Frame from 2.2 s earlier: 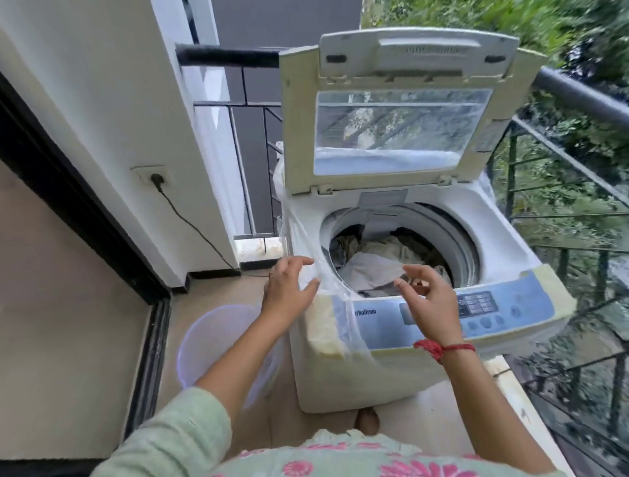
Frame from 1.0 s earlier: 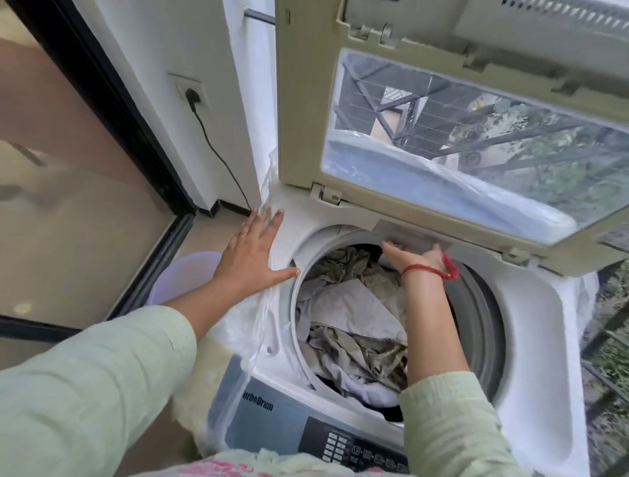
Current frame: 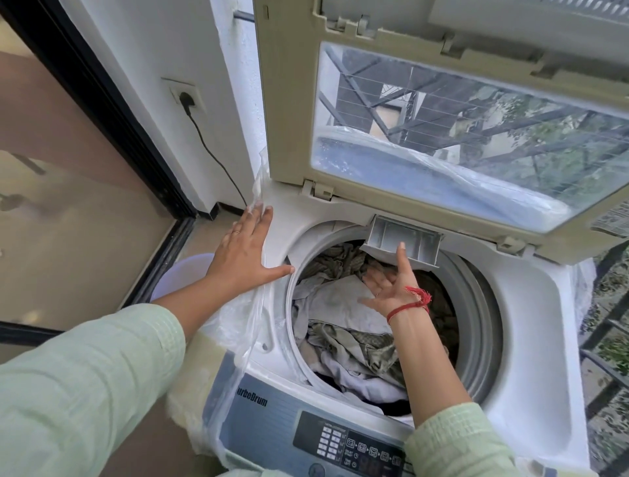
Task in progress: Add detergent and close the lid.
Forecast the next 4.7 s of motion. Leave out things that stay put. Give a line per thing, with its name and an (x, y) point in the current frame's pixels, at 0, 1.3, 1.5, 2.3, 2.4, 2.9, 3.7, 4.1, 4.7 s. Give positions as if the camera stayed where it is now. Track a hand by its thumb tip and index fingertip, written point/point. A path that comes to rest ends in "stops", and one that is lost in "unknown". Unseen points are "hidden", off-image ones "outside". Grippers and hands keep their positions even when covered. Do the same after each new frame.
left hand: (295, 265)/(267, 204) outside outside outside outside outside outside outside outside

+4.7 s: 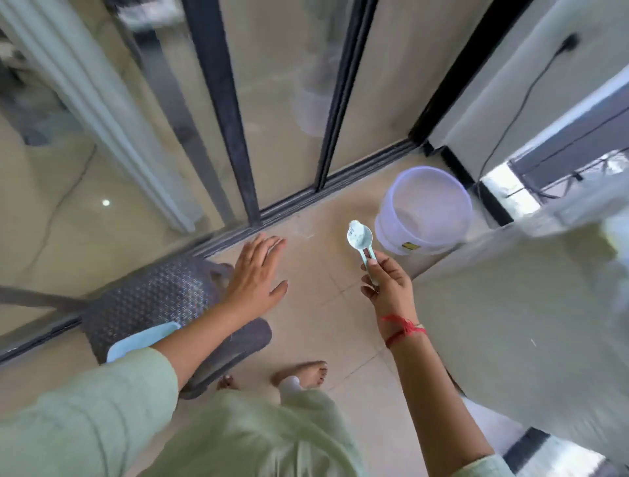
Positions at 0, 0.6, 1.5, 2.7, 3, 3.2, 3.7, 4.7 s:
small pale blue scoop: (362, 241) outside outside outside outside outside outside outside
left hand: (285, 281)/(281, 242) (583, 265)/(589, 228) outside outside outside outside outside outside
right hand: (367, 262)/(362, 257) outside outside outside outside outside outside outside

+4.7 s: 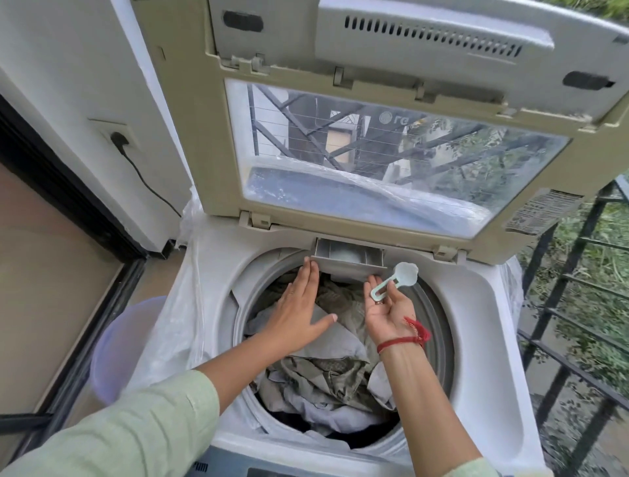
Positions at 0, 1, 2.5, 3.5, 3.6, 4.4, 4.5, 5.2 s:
small pale blue scoop: (401, 277) (373, 314) hidden outside outside hidden hidden hidden
left hand: (336, 314)/(313, 262) (320, 306)/(294, 264) unknown
right hand: (381, 283)/(376, 273) (372, 332)/(365, 326) unknown

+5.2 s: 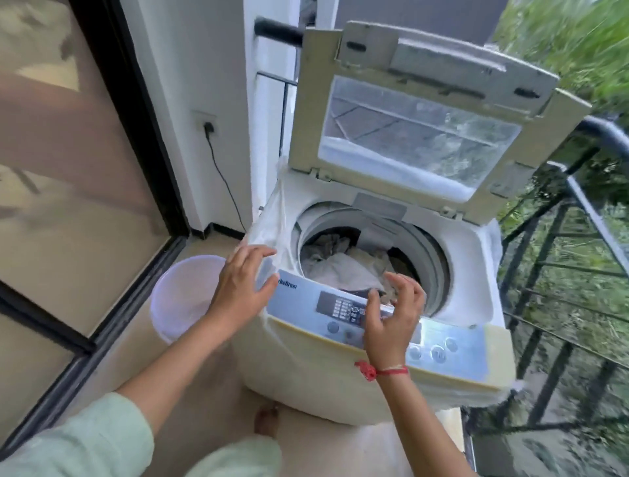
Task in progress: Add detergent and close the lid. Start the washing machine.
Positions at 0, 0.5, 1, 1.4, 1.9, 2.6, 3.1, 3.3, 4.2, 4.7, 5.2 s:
washing machine lid with window: (421, 120) (421, 120) (421, 120) (415, 118) (411, 140) (382, 222) (380, 233) (383, 234) (383, 240) stops
left hand: (277, 269)/(273, 251) (330, 151)/(327, 137) (378, 45)/(377, 19) (381, 64)/(379, 27) (362, 123)/(363, 75) (315, 289)/(320, 243) (317, 302)/(320, 258) (318, 302)/(322, 257) (323, 341)/(323, 265) (325, 335)/(326, 262) (327, 334)/(327, 260)
right hand: (376, 287)/(383, 273) (414, 191)/(424, 180) (446, 59)/(481, 25) (446, 52)/(468, 36) (430, 127)/(461, 102) (363, 277)/(395, 277) (361, 291)/(386, 295) (368, 292)/(384, 291) (412, 370)/(443, 335) (436, 367)/(458, 332) (432, 375)/(456, 335)

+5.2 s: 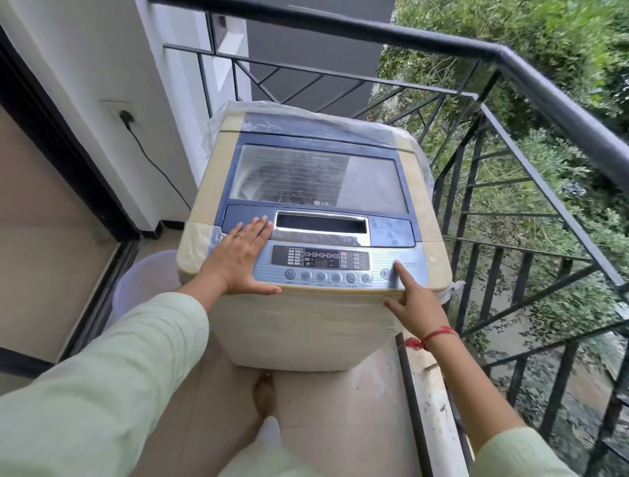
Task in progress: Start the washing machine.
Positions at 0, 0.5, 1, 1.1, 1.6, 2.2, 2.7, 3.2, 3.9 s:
right hand: (383, 298)/(397, 260) (293, 321)/(296, 271) (291, 316)/(292, 266) (291, 318)/(292, 267) (289, 321)/(304, 266) (319, 313)/(336, 271) (327, 311)/(347, 274) (365, 311)/(389, 272) (340, 334)/(380, 337)

